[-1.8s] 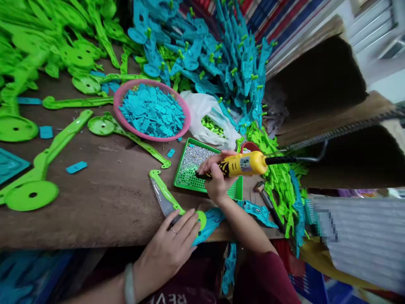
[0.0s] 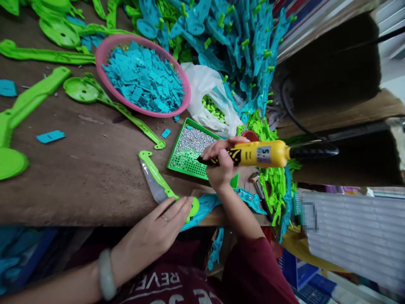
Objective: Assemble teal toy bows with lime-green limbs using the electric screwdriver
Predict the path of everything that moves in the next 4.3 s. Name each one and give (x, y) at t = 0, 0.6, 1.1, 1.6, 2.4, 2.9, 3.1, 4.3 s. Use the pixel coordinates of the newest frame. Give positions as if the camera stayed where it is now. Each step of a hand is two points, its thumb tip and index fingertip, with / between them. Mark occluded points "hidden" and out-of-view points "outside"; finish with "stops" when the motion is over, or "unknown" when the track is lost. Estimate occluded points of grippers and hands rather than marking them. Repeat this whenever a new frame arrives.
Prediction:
yellow electric screwdriver: (250, 155) (251, 152) hidden (326, 197) (319, 182) (259, 155) (252, 154) (260, 196)
teal toy bow body: (229, 198) (224, 198) (205, 210) (219, 205) (219, 205) (219, 205) (227, 197) (197, 216)
left hand: (176, 224)/(192, 205) (187, 229)/(196, 207) (198, 202)/(208, 198) (205, 192)/(208, 170) (222, 195)/(220, 186) (191, 211)/(200, 197) (178, 235)/(193, 217) (180, 226)/(192, 212)
right hand: (228, 147)/(231, 141) (223, 147)/(233, 141) (294, 242)/(329, 214) (261, 183)/(271, 174) (273, 175)/(296, 155) (229, 153)/(242, 143) (224, 152)/(233, 143) (183, 182)/(197, 161)

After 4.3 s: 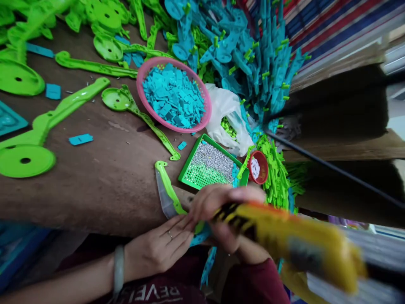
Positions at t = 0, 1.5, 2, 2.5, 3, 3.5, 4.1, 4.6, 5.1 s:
yellow electric screwdriver: (282, 236) hidden (287, 176) (265, 108) (237, 21) (274, 73) (326, 192) (290, 176) (225, 133)
teal toy bow body: (201, 236) (213, 224) (210, 233) (208, 231) stops
left hand: (183, 245)/(196, 231) (186, 239)/(197, 225) (192, 239)/(202, 217) unknown

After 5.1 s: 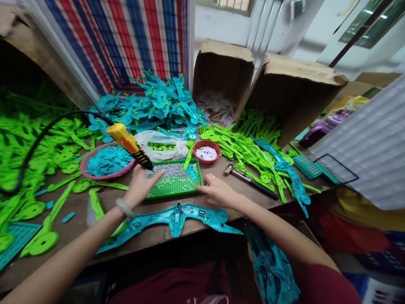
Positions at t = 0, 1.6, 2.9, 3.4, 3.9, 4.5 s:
lime-green bow limb: hidden hidden (221, 177) (111, 197) (132, 264) (134, 269)
left hand: (163, 171)/(155, 164) (245, 158)/(246, 155) (205, 163)/(207, 170) (137, 212)/(145, 210) (148, 267)/(146, 271) (153, 269)/(153, 272)
right hand: (207, 191)/(200, 191) (237, 185)/(236, 188) (210, 217)/(201, 208) (168, 191)/(168, 190) (151, 240)/(145, 252) (153, 252)/(147, 247)

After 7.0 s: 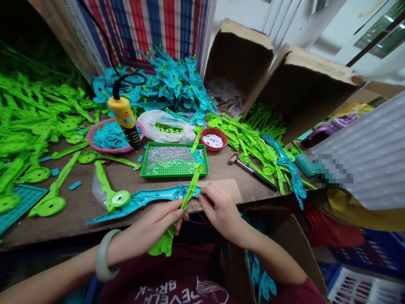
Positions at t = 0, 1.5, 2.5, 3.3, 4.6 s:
lime-green bow limb: (184, 205) (185, 202) (187, 202) (191, 203) (288, 171)
thin red wire: (196, 221) (198, 223) (196, 221) (198, 225) (239, 182)
left hand: (187, 208)/(185, 224) (188, 200)/(193, 201) (195, 199)/(199, 202) (196, 203)/(202, 200) (232, 197)/(230, 194)
right hand: (199, 194)/(199, 201) (198, 185)/(197, 187) (198, 192)/(196, 193) (199, 193)/(196, 193) (287, 174)/(277, 176)

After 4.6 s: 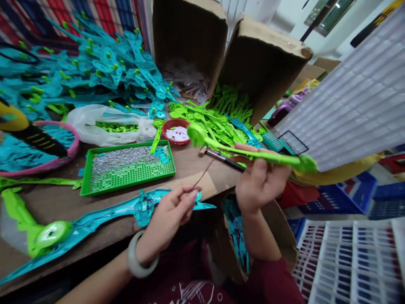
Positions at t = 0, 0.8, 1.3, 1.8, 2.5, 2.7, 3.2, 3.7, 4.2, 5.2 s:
lime-green bow limb: (250, 153) (207, 188) (208, 190) (206, 186) (206, 184) stops
thin red wire: (202, 175) (198, 197) (201, 194) (197, 195) (198, 188) stops
left hand: (195, 194)/(197, 188) (184, 207)/(188, 207) (189, 203)/(194, 200) (186, 202)/(189, 202) (187, 210)/(196, 209) (190, 212)/(198, 206) (193, 208)/(199, 200) (193, 209)/(199, 205) (188, 191)/(191, 193) (192, 198)/(196, 199)
right hand: (249, 157)/(241, 160) (214, 169)/(217, 172) (214, 168)/(217, 172) (206, 188)/(203, 186) (199, 187)/(201, 190) (201, 189)/(197, 190) (204, 192)/(198, 189) (203, 193)/(197, 191) (203, 193)/(198, 191) (200, 190)/(201, 191)

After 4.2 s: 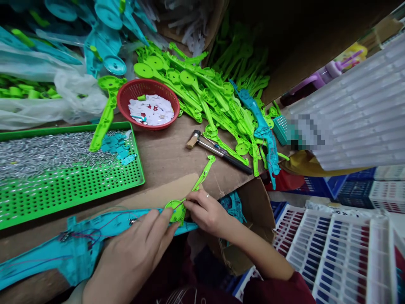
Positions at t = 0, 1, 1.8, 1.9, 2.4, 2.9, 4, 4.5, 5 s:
thin red wire: (181, 203) (183, 203) (182, 201) (182, 200) (182, 200) (171, 212) (174, 199) stops
left hand: (161, 226)/(169, 219) (169, 229)/(177, 221) (167, 238)/(180, 216) (168, 237)/(181, 215) (170, 231)/(180, 215) (155, 229)/(159, 223) (165, 224)/(169, 211) (146, 243)/(158, 218) (145, 234)/(157, 214)
right hand: (190, 209)/(182, 205) (185, 204)/(186, 205) (190, 207)/(181, 204) (189, 208)/(180, 205) (190, 209)/(181, 205) (180, 212)/(182, 206) (182, 84)/(176, 87) unknown

